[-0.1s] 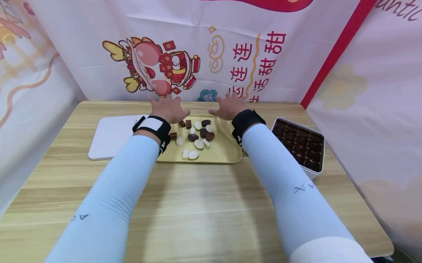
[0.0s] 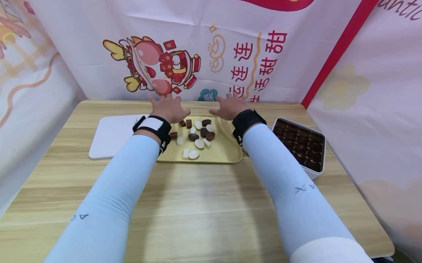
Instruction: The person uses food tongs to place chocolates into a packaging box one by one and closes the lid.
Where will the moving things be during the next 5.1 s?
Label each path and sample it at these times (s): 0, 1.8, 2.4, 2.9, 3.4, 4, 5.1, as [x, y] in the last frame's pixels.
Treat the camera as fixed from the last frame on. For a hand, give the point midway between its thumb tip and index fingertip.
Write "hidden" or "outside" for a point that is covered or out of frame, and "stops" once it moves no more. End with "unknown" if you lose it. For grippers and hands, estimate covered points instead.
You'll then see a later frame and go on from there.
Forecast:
square metal chocolate box with compartments: [298, 147] [309, 165] [297, 201] [248, 195] [216, 191] [212, 180] [207, 184]
cream-tipped metal food tongs: [228, 131] [228, 131] [228, 131] [228, 131] [228, 131] [228, 131] [237, 126]
right hand: [211, 104] [328, 152] [310, 175] [262, 166] [233, 161] [229, 152] [236, 124]

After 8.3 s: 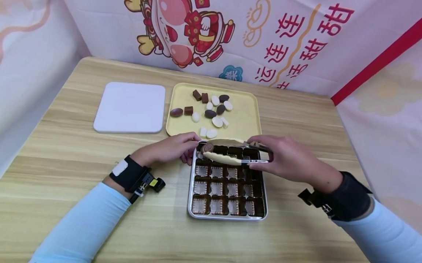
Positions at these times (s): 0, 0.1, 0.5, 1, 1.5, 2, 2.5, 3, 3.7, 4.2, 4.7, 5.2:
cream-tipped metal food tongs: [246, 153] [245, 155] [242, 156] [251, 141] [257, 121] [246, 114] [254, 123] [264, 135] [260, 137] [261, 150] [256, 161] [262, 151]
oval milk chocolate: [208, 148] [206, 150] [204, 151] [203, 155] stops
oval dark chocolate: [221, 110] [221, 110] [221, 110] [221, 110] [221, 110] [221, 110] [226, 111] [234, 125] [232, 125] [226, 137] [222, 149] [218, 156]
right hand: [246, 154] [244, 155] [240, 156] [249, 142] [255, 123] [242, 117] [252, 125] [262, 137] [257, 137] [260, 152] [256, 163] [260, 152]

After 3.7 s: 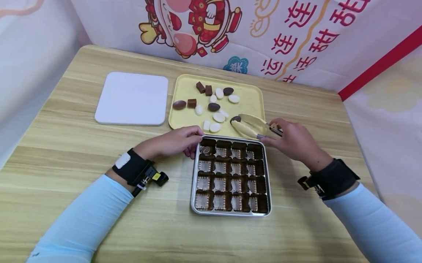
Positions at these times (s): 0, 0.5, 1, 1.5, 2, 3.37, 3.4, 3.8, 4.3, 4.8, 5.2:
cream-tipped metal food tongs: [265, 132] [267, 146] [262, 158] [268, 147] [250, 116] [248, 116] [250, 117] [266, 125] [268, 129] [272, 129] [272, 130]
oval dark chocolate: [236, 119] [230, 132] [226, 144] [222, 152] stops
oval dark chocolate: [214, 107] [214, 107] [214, 107] [214, 107] [214, 107] [222, 109] [223, 109] [238, 116] [242, 119] stops
right hand: [263, 132] [266, 148] [261, 160] [265, 149] [248, 119] [247, 117] [249, 117] [262, 126] [266, 131] [270, 132] [270, 134]

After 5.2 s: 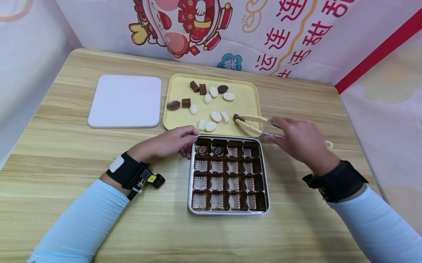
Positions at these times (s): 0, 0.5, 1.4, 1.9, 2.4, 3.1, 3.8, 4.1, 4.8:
cream-tipped metal food tongs: [267, 127] [273, 129] [270, 129] [268, 130] [277, 141] [279, 134] [274, 137] [276, 135] [266, 125]
oval dark chocolate: [238, 118] [242, 117] [240, 118] [239, 117] [241, 128] [244, 135] [243, 135] [244, 130] [245, 119]
right hand: [265, 130] [270, 130] [269, 132] [265, 135] [276, 144] [277, 138] [272, 138] [274, 136] [265, 127]

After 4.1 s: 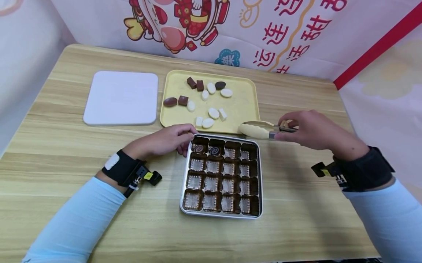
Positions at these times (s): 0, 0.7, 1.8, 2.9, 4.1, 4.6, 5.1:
square metal chocolate box with compartments: [222, 175] [222, 175] [222, 175] [226, 166] stops
cream-tipped metal food tongs: [274, 131] [264, 122] [270, 123] [273, 120] [265, 150] [263, 124] [223, 89]
oval dark chocolate: [241, 127] [243, 116] [243, 116] [242, 109] [230, 137] [229, 142] [229, 142]
right hand: [271, 133] [262, 124] [269, 126] [270, 125] [263, 151] [261, 125] [225, 95]

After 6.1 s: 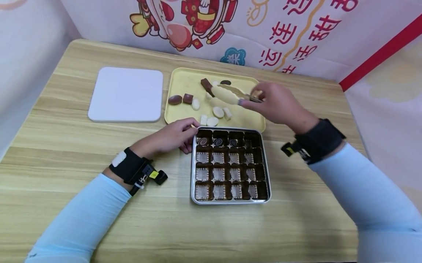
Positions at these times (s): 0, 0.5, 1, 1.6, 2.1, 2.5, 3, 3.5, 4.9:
cream-tipped metal food tongs: [242, 99] [274, 125] [275, 119] [266, 117] [285, 110] [295, 126] [284, 129] [277, 130] [261, 110]
rectangular brown chocolate: [211, 91] [240, 119] [241, 117] [241, 115] [250, 116] [254, 133] [252, 140] [251, 140] [248, 143]
right hand: [242, 103] [273, 127] [275, 122] [265, 122] [280, 116] [287, 130] [276, 138] [272, 137] [259, 114]

